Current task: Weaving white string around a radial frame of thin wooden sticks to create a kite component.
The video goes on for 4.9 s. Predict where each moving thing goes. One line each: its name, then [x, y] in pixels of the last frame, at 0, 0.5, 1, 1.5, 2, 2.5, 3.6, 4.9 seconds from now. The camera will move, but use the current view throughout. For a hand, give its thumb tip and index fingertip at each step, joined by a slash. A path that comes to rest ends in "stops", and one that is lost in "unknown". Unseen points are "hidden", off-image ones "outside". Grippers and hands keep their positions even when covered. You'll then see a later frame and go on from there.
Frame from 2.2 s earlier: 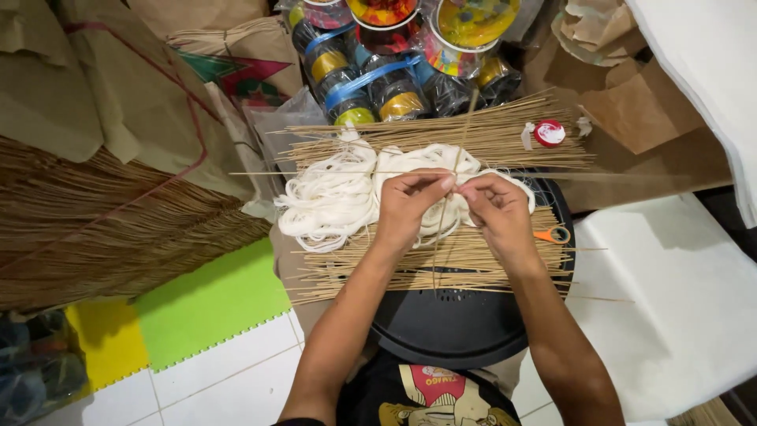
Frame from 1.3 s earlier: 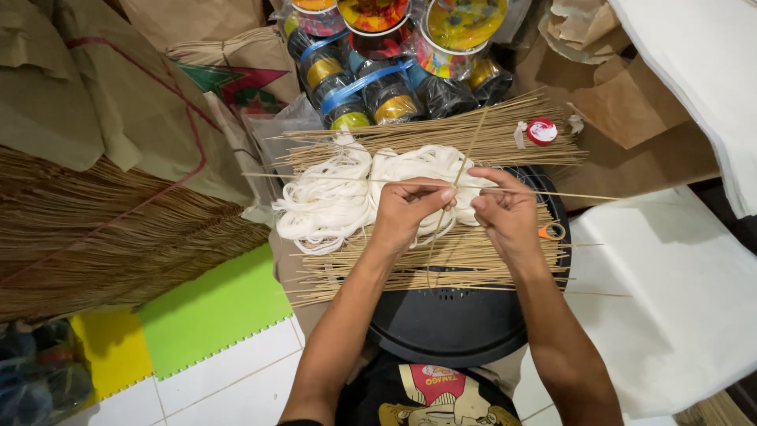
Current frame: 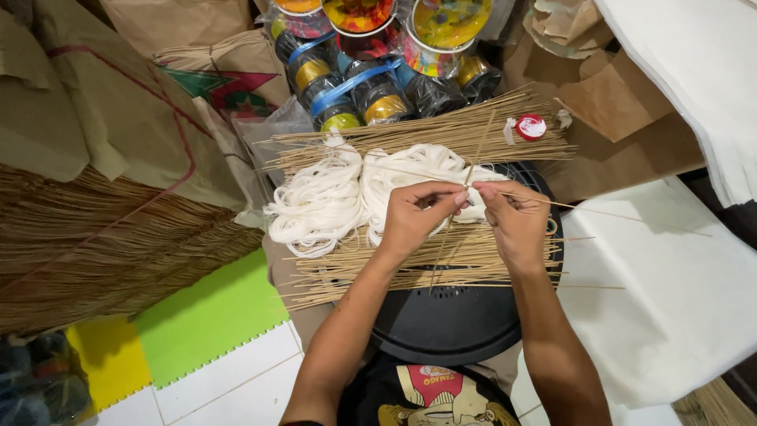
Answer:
right hand: [479, 188]/[475, 184] [480, 189]/[477, 185] [475, 194]/[477, 180] [478, 198]/[475, 191] [488, 191]/[485, 176] [489, 191]/[484, 178] [486, 184]/[482, 179] [494, 181]/[491, 173]

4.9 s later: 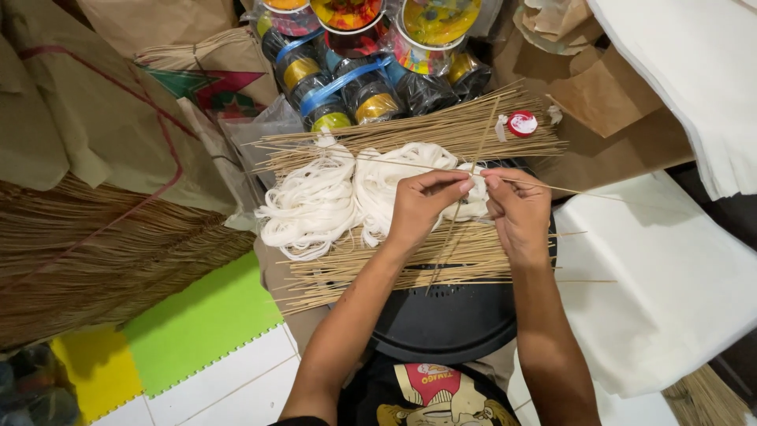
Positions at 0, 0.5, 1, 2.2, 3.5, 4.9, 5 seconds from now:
cross frame of thin wooden sticks: [472, 174] [470, 173] [467, 175] [456, 218] [410, 166] [442, 204] [443, 211]
left hand: [469, 189]/[466, 178] [467, 187]/[462, 176] [466, 185]/[462, 175] [444, 227]/[448, 218] [409, 178]/[406, 169] [433, 211]/[435, 202] [433, 220]/[437, 211]
right hand: [488, 178]/[484, 170] [484, 181]/[480, 169] [476, 187]/[474, 176] [480, 191]/[472, 187] [524, 211]/[511, 218] [462, 188]/[459, 183] [467, 191]/[460, 188]

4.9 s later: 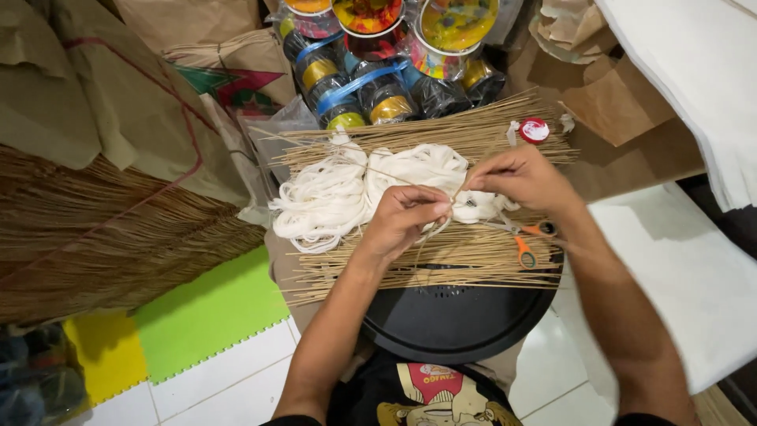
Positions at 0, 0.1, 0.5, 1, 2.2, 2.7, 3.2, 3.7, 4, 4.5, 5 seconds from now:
cross frame of thin wooden sticks: [452, 204] [452, 211] [459, 224] [426, 173] [435, 170] [448, 204] [452, 222] [426, 160] [388, 147] [425, 156] [445, 166]
left hand: [442, 211]/[444, 202] [443, 219]/[446, 210] [446, 237]/[449, 226] [423, 186]/[420, 177] [432, 182]/[429, 174] [439, 213]/[441, 201] [437, 228]/[446, 217] [419, 172]/[422, 160] [384, 161]/[383, 147] [424, 169]/[420, 158] [443, 176]/[441, 166]
right hand: [472, 188]/[469, 183] [476, 191]/[469, 188] [466, 188]/[471, 190] [495, 208]/[492, 202] [443, 185]/[442, 181] [463, 187]/[461, 179] [481, 170]/[476, 177] [464, 188]/[490, 195] [526, 202]/[518, 212] [472, 211]/[473, 166] [453, 174]/[451, 166]

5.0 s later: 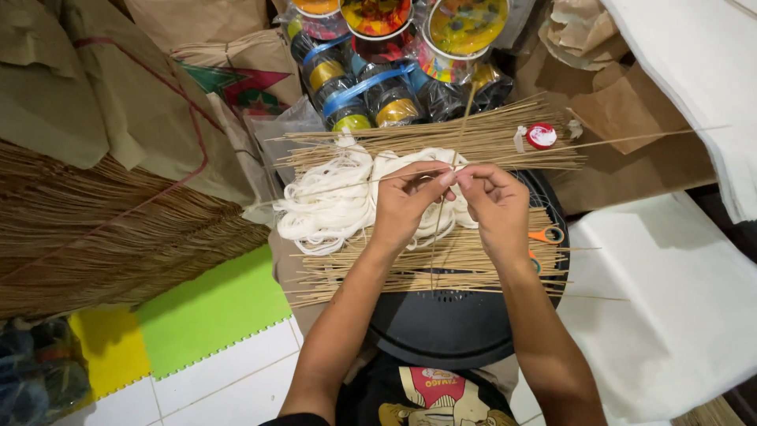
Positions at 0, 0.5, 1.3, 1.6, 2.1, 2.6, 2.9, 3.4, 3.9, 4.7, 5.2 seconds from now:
cross frame of thin wooden sticks: [453, 169] [463, 177] [458, 177] [458, 177] [461, 176] [469, 180] [468, 179] [473, 183] [477, 171] stops
left hand: [451, 179]/[450, 169] [457, 188]/[459, 181] [455, 183]/[457, 180] [456, 185]/[458, 178] [457, 183]/[459, 177] [449, 193]/[454, 192] [448, 195]/[452, 194] [428, 191]/[431, 190] [440, 204]/[444, 203] [435, 197]/[438, 196] [463, 195]/[465, 198]
right hand: [461, 178]/[459, 170] [480, 178]/[474, 165] [463, 194]/[465, 188] [451, 191]/[455, 185] [444, 197]/[457, 190] [466, 187]/[470, 181] [472, 186]/[468, 171] [478, 186]/[471, 179] [481, 176]/[482, 164] [480, 177]/[486, 166] [479, 184]/[485, 174]

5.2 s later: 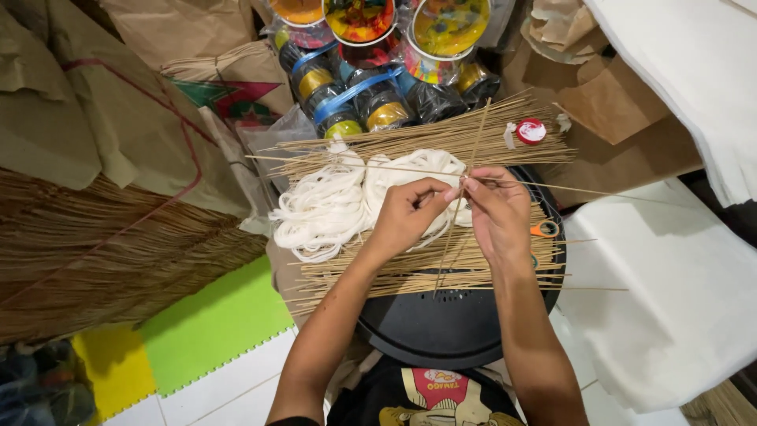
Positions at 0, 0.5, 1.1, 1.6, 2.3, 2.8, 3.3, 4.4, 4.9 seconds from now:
cross frame of thin wooden sticks: [466, 176] [477, 175] [492, 172] [495, 171] [496, 172] [486, 175] [478, 198] [525, 197] [525, 197]
left hand: [452, 196]/[455, 198] [446, 200]/[454, 205] [413, 161]/[428, 182] [335, 112]/[326, 100] [469, 190]/[460, 170] [471, 174]/[473, 173] [479, 121]/[485, 111] [321, 61]/[303, 46] [282, 48]/[274, 41]
right hand: [469, 184]/[474, 174] [480, 182]/[485, 174] [495, 173]/[499, 161] [496, 175]/[498, 163] [497, 175]/[503, 163] [485, 180]/[491, 169] [478, 206]/[481, 196] [523, 200]/[530, 195] [525, 197]/[531, 194]

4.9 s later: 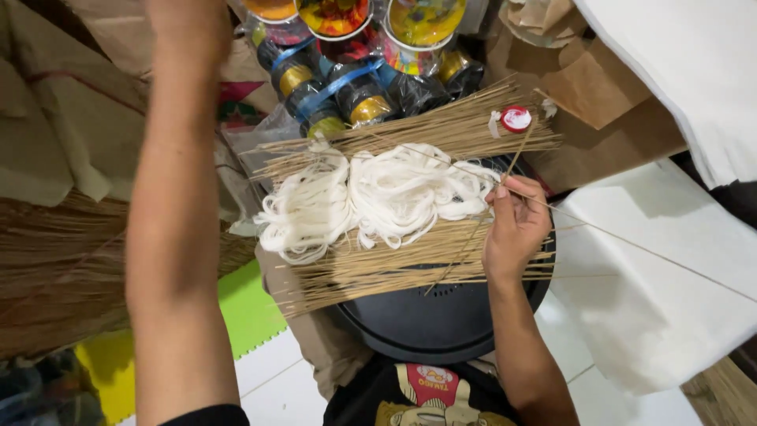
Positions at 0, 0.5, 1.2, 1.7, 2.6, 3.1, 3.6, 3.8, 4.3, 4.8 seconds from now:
cross frame of thin wooden sticks: [500, 185] [507, 187] [504, 183] [494, 186] [490, 179] [487, 183] stops
left hand: [245, 51]/[236, 45] [390, 136]/[376, 123] [251, 52]/[232, 51] [472, 195]/[482, 163] [364, 140]/[367, 105] [468, 181]/[469, 177] [333, 126]/[336, 121] [306, 105]/[308, 104] [299, 137]/[308, 132] [316, 82]/[315, 79]
right hand: [500, 185]/[506, 182] [506, 195]/[516, 187] [503, 190]/[512, 183] [495, 187]/[500, 183] [490, 188]/[499, 179] [485, 185]/[491, 180] [486, 188]/[490, 179] [482, 190]/[487, 181] [482, 189]/[490, 173] [484, 191]/[493, 169]

